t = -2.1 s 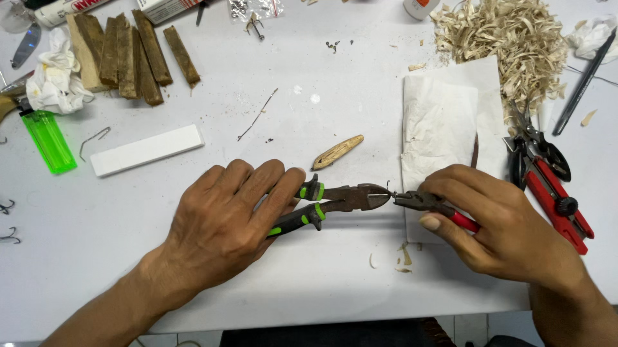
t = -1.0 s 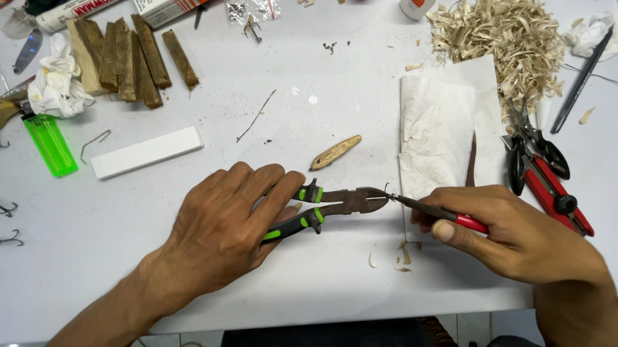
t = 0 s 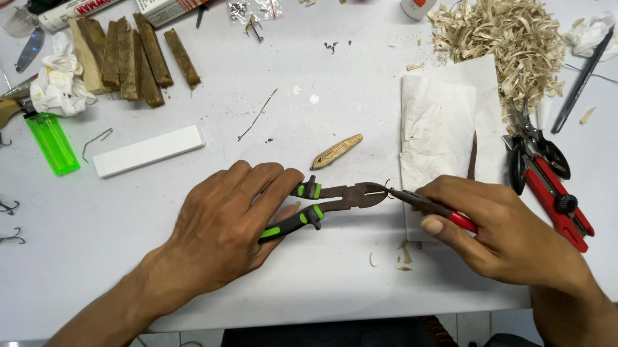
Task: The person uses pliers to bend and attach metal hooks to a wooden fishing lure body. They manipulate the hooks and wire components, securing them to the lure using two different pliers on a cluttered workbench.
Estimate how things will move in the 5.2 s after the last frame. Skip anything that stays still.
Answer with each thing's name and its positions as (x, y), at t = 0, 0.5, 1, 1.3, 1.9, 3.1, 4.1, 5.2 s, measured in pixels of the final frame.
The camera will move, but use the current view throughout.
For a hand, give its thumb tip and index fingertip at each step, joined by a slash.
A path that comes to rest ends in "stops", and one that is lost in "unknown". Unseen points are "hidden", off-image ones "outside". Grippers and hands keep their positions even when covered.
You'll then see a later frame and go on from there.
green and black cutting pliers: (312, 202) (313, 204) (314, 203) (314, 205) (314, 206) (312, 206) (311, 206) (269, 233)
red-handled round-nose pliers: (436, 208) (438, 203) (438, 212) (440, 206) (438, 205) (436, 206) (445, 211) (422, 207)
small twisted wire hook: (388, 190) (389, 187) (391, 191) (392, 192) (389, 191) (385, 191) (392, 195) (343, 208)
left hand: (295, 202)/(295, 179) (290, 220)/(300, 183) (281, 184)/(292, 178) (295, 213)/(300, 186) (291, 203)/(295, 184) (262, 186)/(288, 182) (280, 203)/(294, 183) (260, 263)/(237, 267)
right hand: (429, 221)/(418, 205) (426, 214)/(428, 196) (441, 220)/(434, 251) (430, 219)/(421, 196) (430, 217)/(432, 204) (426, 218)/(431, 211) (437, 223)/(424, 229) (412, 222)/(405, 199)

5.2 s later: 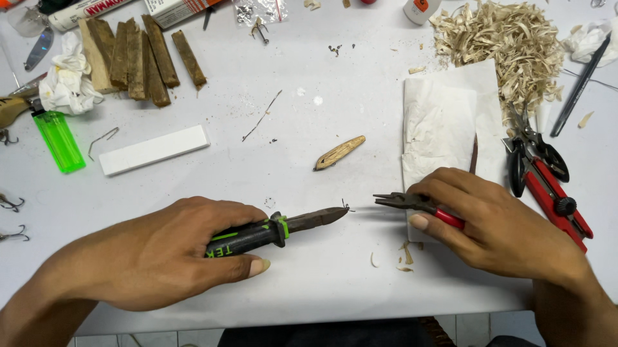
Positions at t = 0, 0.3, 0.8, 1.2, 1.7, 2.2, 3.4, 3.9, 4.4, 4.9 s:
green and black cutting pliers: (273, 230) (271, 232) (279, 235) (310, 262) (304, 257) (294, 249) (301, 251) (303, 214) (302, 205) (369, 195)
red-handled round-nose pliers: (425, 206) (398, 213) (392, 213) (404, 206) stops
small twisted wire hook: (347, 206) (341, 211) (338, 215) (380, 250) (381, 243) (376, 238) (361, 237) (336, 229) (313, 221) (291, 214)
left hand: (265, 259)/(242, 264) (261, 263)/(229, 264) (229, 259)/(252, 221) (260, 255)/(272, 239) (251, 255)/(273, 229) (243, 256)/(271, 222) (258, 245)/(266, 225) (297, 216)/(301, 176) (272, 232)/(301, 183) (263, 220)/(260, 186)
right hand: (414, 222)/(407, 199) (390, 222)/(389, 195) (379, 224)/(385, 197) (387, 263)/(351, 209) (383, 256)/(365, 237) (383, 243)/(386, 234) (372, 249)/(355, 216) (301, 266)/(305, 178) (319, 241)/(310, 178) (333, 215)/(325, 181)

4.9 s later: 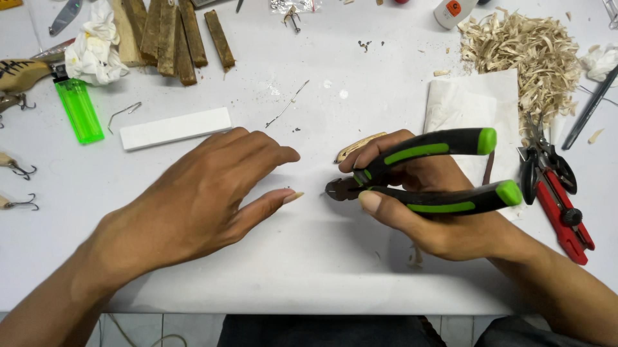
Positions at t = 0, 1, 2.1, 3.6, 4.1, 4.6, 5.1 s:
green and black cutting pliers: (406, 180) (420, 203) (430, 187) (462, 202) (414, 186) (425, 175) (433, 173)
small twisted wire hook: (323, 195) (340, 192) hidden (340, 206) (355, 203) (362, 203) (365, 203)
left hand: (296, 198)/(295, 165) (326, 204)/(336, 182) (400, 228)/(428, 122) (327, 190)/(353, 192) (341, 209)/(356, 161) (354, 223)/(366, 162) (357, 216)/(366, 166)
right hand: (367, 198)/(360, 164) (415, 209)/(384, 185) (493, 182)/(414, 146) (445, 218)/(441, 188) (371, 209)/(373, 191) (375, 200)/(379, 188) (377, 202)/(384, 185)

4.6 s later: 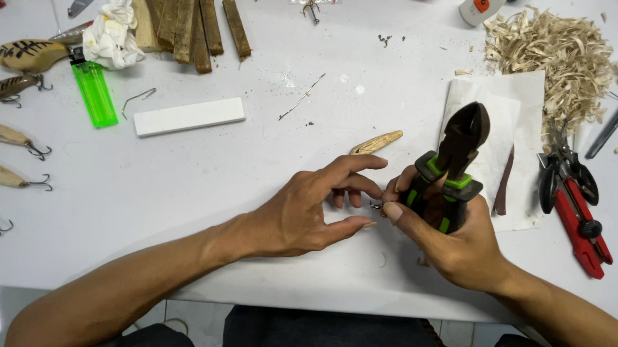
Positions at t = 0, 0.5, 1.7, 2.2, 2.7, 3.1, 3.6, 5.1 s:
green and black cutting pliers: (444, 181) (453, 179) (462, 178) (466, 175) (467, 171) (465, 171) (467, 172) (437, 210)
small twisted wire hook: (377, 205) (379, 206) (384, 205) (387, 201) (391, 200) (387, 201) (388, 201) (351, 212)
left hand: (366, 226)/(383, 164) (371, 219)/(383, 169) (373, 219)/(384, 172) (373, 208)/(381, 173) (371, 213)/(380, 175) (374, 211)/(383, 172) (372, 211)/(383, 174) (338, 214)/(363, 177)
right hand: (390, 204)/(395, 192) (393, 206)/(401, 189) (399, 202)/(406, 187) (403, 201)/(413, 183) (406, 198)/(413, 183) (404, 199)/(412, 186) (406, 199)/(413, 184) (439, 220)/(474, 223)

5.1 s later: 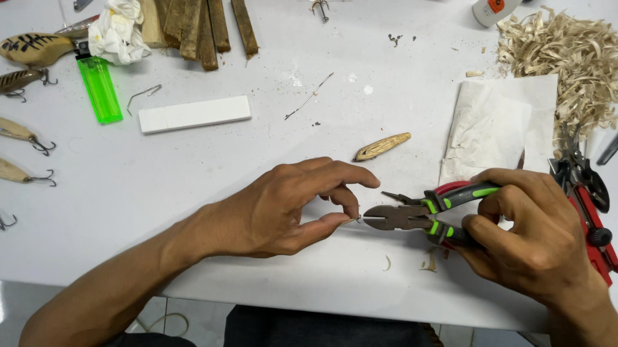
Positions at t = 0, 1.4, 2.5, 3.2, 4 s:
green and black cutting pliers: (444, 217) (445, 219) (448, 222) (475, 217) (464, 211)
carved wooden lure body: (382, 147) (382, 147) (382, 147) (389, 153) (389, 189)
small twisted wire hook: (358, 219) (362, 218) (362, 213) (391, 207) (393, 195)
left hand: (344, 220)/(371, 184) (354, 217)/(374, 194) (355, 227)/(372, 180) (385, 149)/(388, 147) (393, 190)/(400, 181)
right hand: (446, 228)/(482, 231) (453, 227)/(485, 234) (423, 241)/(457, 194) (446, 248)/(492, 194) (435, 237)/(477, 188)

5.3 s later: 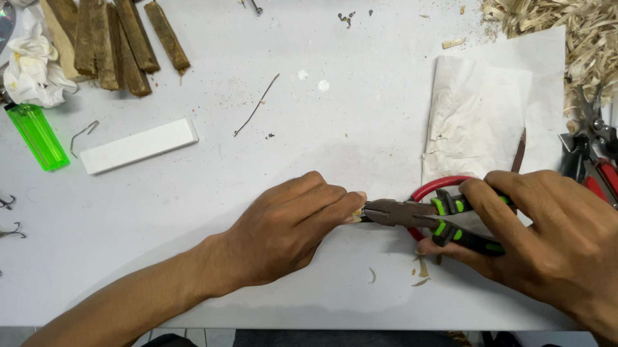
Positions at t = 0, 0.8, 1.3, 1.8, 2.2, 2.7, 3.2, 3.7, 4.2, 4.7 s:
green and black cutting pliers: (449, 218) (447, 224) (452, 223) (453, 225) (452, 225) (454, 216) (501, 189) (529, 158) (554, 138) (553, 135)
carved wooden lure body: (355, 212) (356, 223) (355, 229) (355, 231) (355, 228) (355, 223) (331, 188) (309, 154) (389, 87) (388, 106)
small twisted wire hook: (364, 210) hidden hidden hidden hidden hidden hidden hidden (405, 82) (403, 106)
left hand: (338, 201)/(360, 198) (339, 212)/(357, 208) (330, 208)/(354, 215) (330, 208)/(355, 216) (324, 210)/(355, 215) (326, 204)/(356, 204) (248, 183)/(271, 190) (312, 160)/(282, 165) (375, 100)/(374, 86) (383, 108)/(377, 103)
right hand: (423, 252)/(468, 190) (436, 260)/(465, 194) (462, 222)/(494, 232) (453, 227)/(501, 239) (461, 225)/(499, 245) (455, 218)/(504, 235) (484, 199)/(560, 232) (502, 176)/(563, 204) (523, 156)/(581, 193) (523, 155)/(563, 172)

